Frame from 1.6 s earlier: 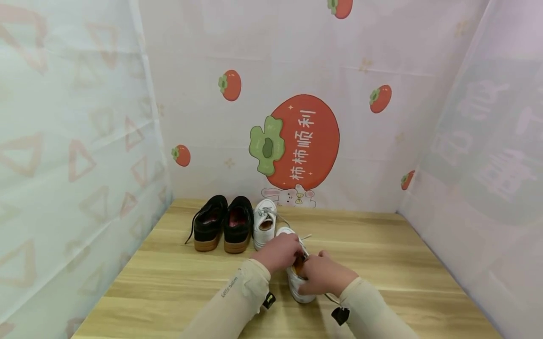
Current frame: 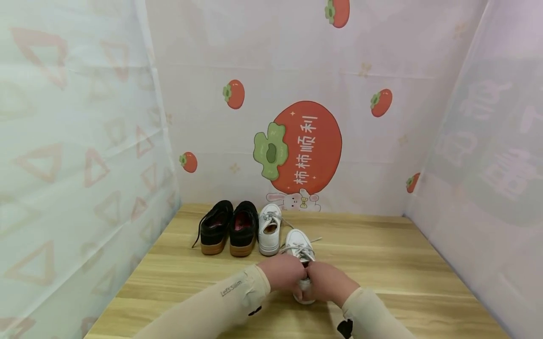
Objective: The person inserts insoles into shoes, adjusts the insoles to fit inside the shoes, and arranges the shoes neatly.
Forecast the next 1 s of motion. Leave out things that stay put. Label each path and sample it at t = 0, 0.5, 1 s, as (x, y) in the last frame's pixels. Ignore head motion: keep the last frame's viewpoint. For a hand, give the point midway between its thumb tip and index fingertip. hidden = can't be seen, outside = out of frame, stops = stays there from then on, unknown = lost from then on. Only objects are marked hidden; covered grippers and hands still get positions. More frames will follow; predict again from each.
white lace-up sneaker: (302, 265) (300, 249) (294, 228)
left hand: (295, 295) (301, 264) (292, 241)
right hand: (300, 294) (294, 271) (287, 244)

